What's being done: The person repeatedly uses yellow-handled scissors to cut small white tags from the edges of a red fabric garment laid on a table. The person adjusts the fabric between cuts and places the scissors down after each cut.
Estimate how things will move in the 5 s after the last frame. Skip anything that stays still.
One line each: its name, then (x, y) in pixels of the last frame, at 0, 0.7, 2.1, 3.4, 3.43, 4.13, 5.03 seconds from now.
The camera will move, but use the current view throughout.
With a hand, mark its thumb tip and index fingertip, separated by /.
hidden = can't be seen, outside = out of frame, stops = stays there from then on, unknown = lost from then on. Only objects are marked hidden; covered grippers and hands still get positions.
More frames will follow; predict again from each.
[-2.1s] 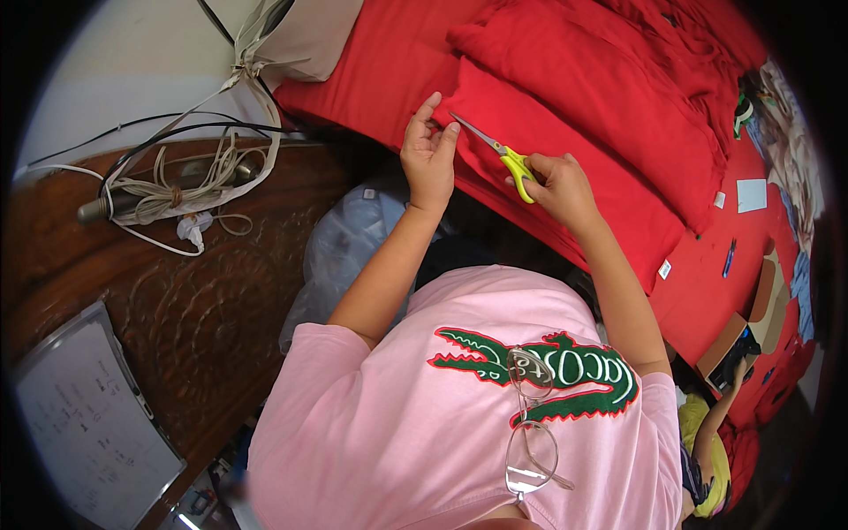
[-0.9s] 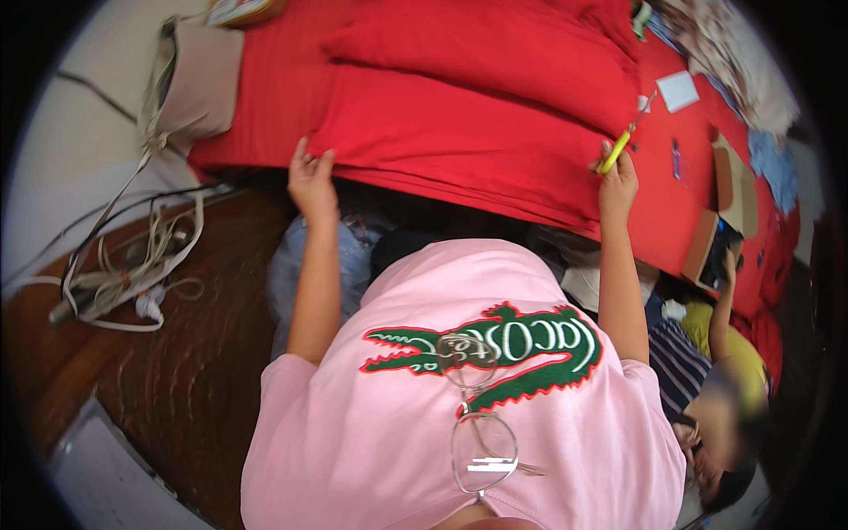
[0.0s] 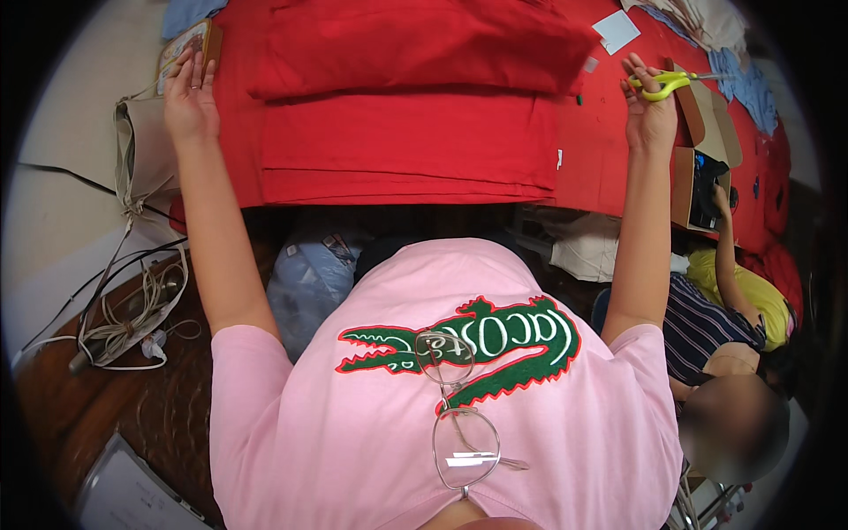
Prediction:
yellow-handled scissors: (676, 81) (591, 168) (545, 161) (592, 137) (605, 135) hidden (629, 129)
stack of red shirts: (411, 126) (423, 131) (436, 126) (426, 131) (423, 130) (417, 118) (408, 127)
left hand: (190, 67)/(196, 56) (452, 174)/(448, 171) (514, 150)/(490, 105) (488, 153)/(468, 124) (485, 154)/(468, 127) (484, 160)/(485, 149) (487, 175)/(493, 162)
right hand: (635, 73)/(638, 69) (576, 185)/(577, 184) (548, 186)/(555, 170) (573, 164)/(578, 165) (587, 158)/(591, 162) outside outside

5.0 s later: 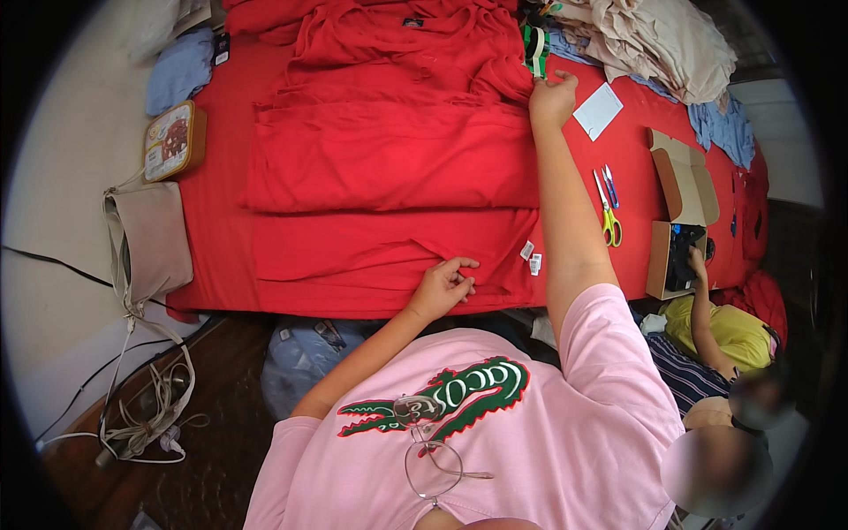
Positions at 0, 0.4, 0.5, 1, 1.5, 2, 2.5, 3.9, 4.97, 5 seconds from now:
stack of red shirts: (395, 232) (398, 234) (397, 237) (391, 244) (394, 240) (394, 242) (391, 237) (385, 252) (402, 249) (402, 249)
small piece of tape: hidden (557, 95) (570, 101) (498, 270) (478, 287) (471, 282) (467, 293) (467, 293) hidden hidden
left hand: (471, 281)/(477, 266) (472, 281)/(476, 262) (471, 281)/(472, 257) (444, 264)/(434, 240) (437, 253)/(428, 237) (438, 253)/(429, 237) (425, 259)/(422, 244) (238, 247)/(240, 246) (400, 307)/(396, 290) (403, 306)/(399, 290)
right hand: (538, 77)/(558, 75) (559, 89)/(572, 91) (565, 97)/(579, 100) (484, 235)/(492, 231) (456, 251)/(457, 242) (453, 236)/(455, 227) (467, 242)/(477, 224) (568, 244)/(565, 247) (606, 229)/(617, 224) (606, 228)/(616, 225)

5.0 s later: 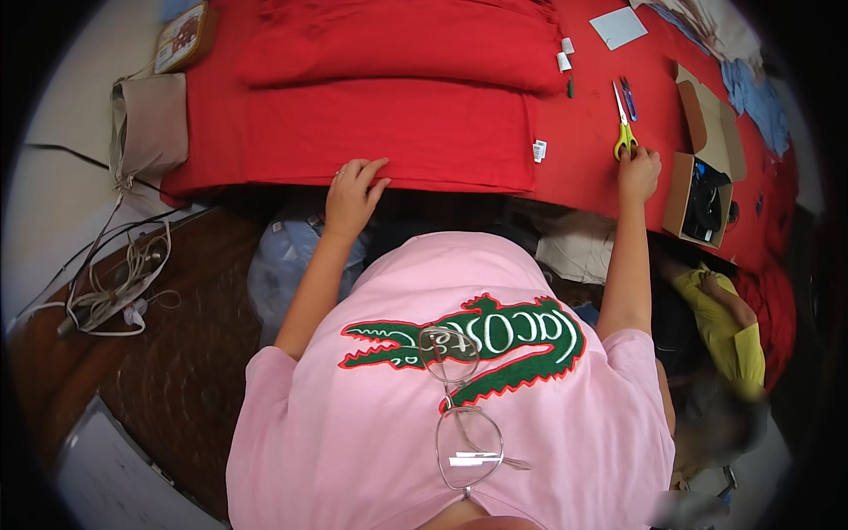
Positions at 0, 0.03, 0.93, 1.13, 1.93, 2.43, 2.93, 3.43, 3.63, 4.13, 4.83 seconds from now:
yellow-handled scissors: (624, 130) (625, 129) (475, 160) (460, 154) (428, 154) (425, 154) (406, 150) (385, 146) (380, 146) (365, 144) (337, 147)
stack of red shirts: (395, 119) (395, 119) (381, 117) (382, 116) (388, 122) (385, 122) (380, 122) (376, 117) (373, 115) (374, 114) (368, 110)
left hand: (387, 180)/(384, 161) (390, 180)/(388, 162) (419, 158)/(384, 137) (408, 160)/(373, 137) (403, 164)/(350, 137) (382, 157)/(340, 135) (382, 155)/(333, 133) (369, 153)/(316, 132) (367, 153)/(312, 133) (346, 152)/(296, 134) (329, 151)/(283, 138)
right hand: (624, 147)/(637, 147) (624, 147)/(636, 147) (497, 172)/(496, 155) (486, 168)/(487, 149) (452, 173)/(458, 151) (450, 168)/(454, 156) (434, 166)/(440, 155) (417, 162)/(419, 145) (415, 159)/(416, 144) (401, 160)/(405, 144) (379, 163)/(387, 151)

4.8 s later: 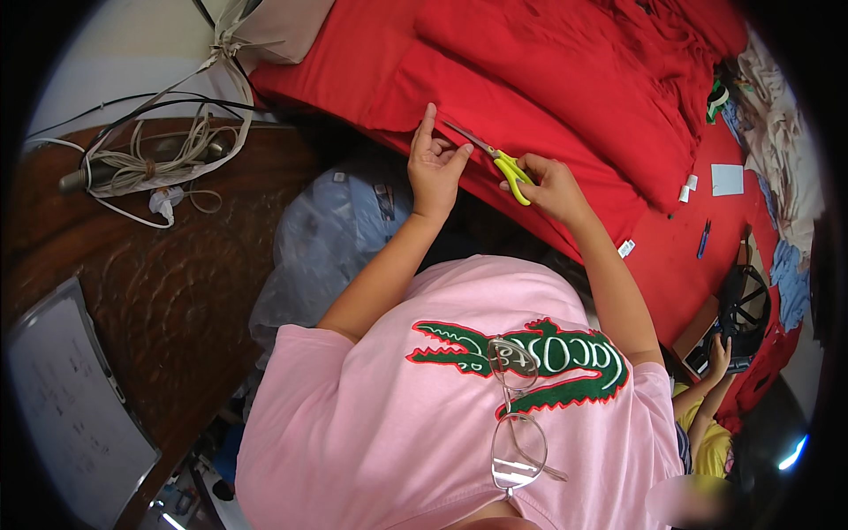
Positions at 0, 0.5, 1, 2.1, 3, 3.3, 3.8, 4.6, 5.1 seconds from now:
yellow-handled scissors: (501, 159) (495, 152) (492, 145) (536, 131) (670, 258) stops
stack of red shirts: (519, 132) (517, 128) (518, 126) (506, 128) (527, 151) (522, 146) (539, 148) (519, 150) (579, 84)
left hand: (468, 148)/(428, 106) (458, 142)/(422, 103) (443, 138)/(418, 101) (398, 115)/(354, 88) (360, 116)/(356, 109) (348, 68)/(347, 71) (430, 84)/(435, 79) (363, 114)/(358, 121) outside
right hand: (506, 187)/(516, 178) (499, 176)/(510, 173) (494, 172)/(506, 162) (525, 156)/(539, 146) (596, 270)/(606, 261) (628, 260)/(627, 254) (669, 249)/(675, 245) (608, 259)/(618, 254) (700, 208)/(704, 205)

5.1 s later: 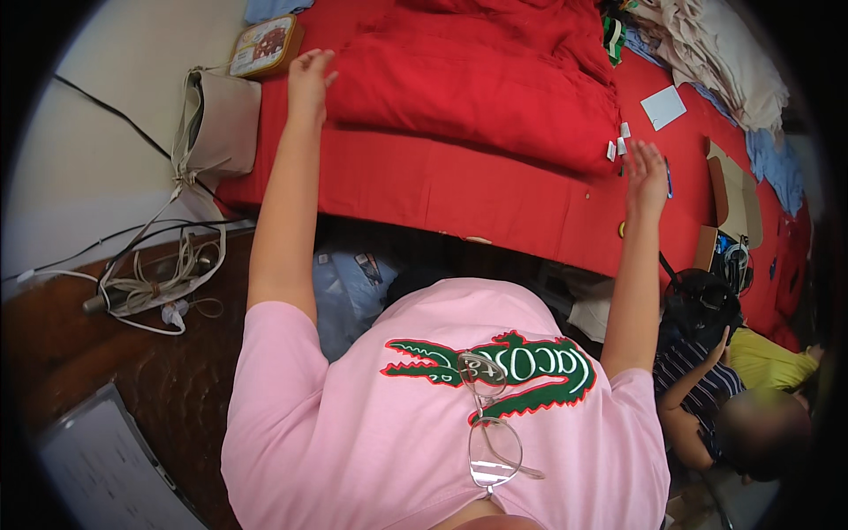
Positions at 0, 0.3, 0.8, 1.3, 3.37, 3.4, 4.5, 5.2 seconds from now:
stack of red shirts: (477, 99) (477, 99) (486, 88) (471, 123) (474, 215) (475, 225) (444, 112) (458, 132)
left hand: (327, 52)/(323, 51) (405, 59)/(406, 55) (505, 47)/(480, 40) (431, 286)/(430, 237) (398, 209)/(423, 193) (397, 211)/(422, 193) (438, 65)/(402, 28) (355, 149)/(327, 151)
right hand: (644, 150)/(648, 144) (588, 231)/(589, 226) (570, 210)/(571, 208) (625, 199)/(630, 194) (480, 347)/(469, 310) (486, 359)/(479, 328) (583, 168)/(567, 168) (497, 259)/(516, 256)

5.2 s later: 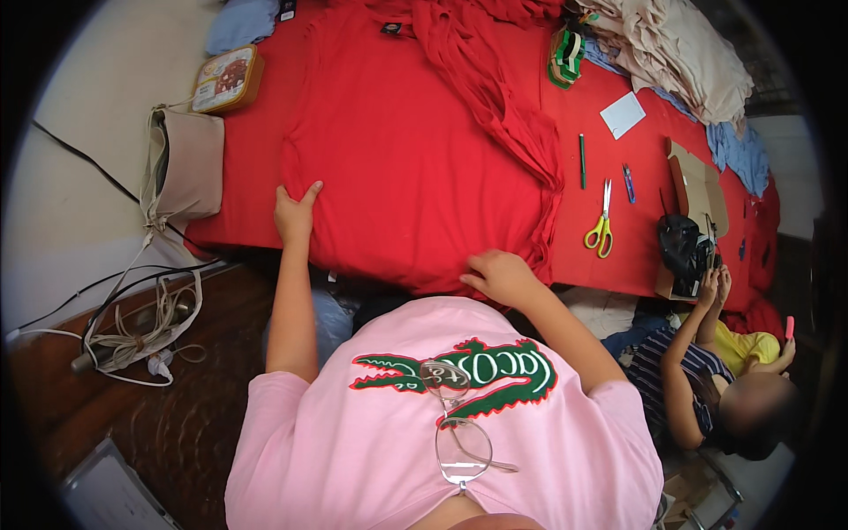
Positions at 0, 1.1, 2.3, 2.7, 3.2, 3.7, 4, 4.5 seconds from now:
stack of red shirts: (421, 159) (430, 187) (438, 165) (439, 164) (444, 158) (441, 160) (416, 161) (438, 146)
left hand: (321, 183)/(293, 186) (336, 73)/(308, 77) (279, 235)/(276, 229) (284, 209)/(283, 209) (276, 201)/(278, 196) (263, 192)/(265, 188) (273, 194)/(253, 183) (279, 204)/(267, 188)
right hand: (468, 282)/(486, 276) (545, 97)/(562, 98) (559, 265)/(556, 238) (558, 266)/(553, 254) (567, 263)/(566, 254) (571, 263)/(570, 253) (602, 199)/(606, 189) (593, 107)/(590, 107)

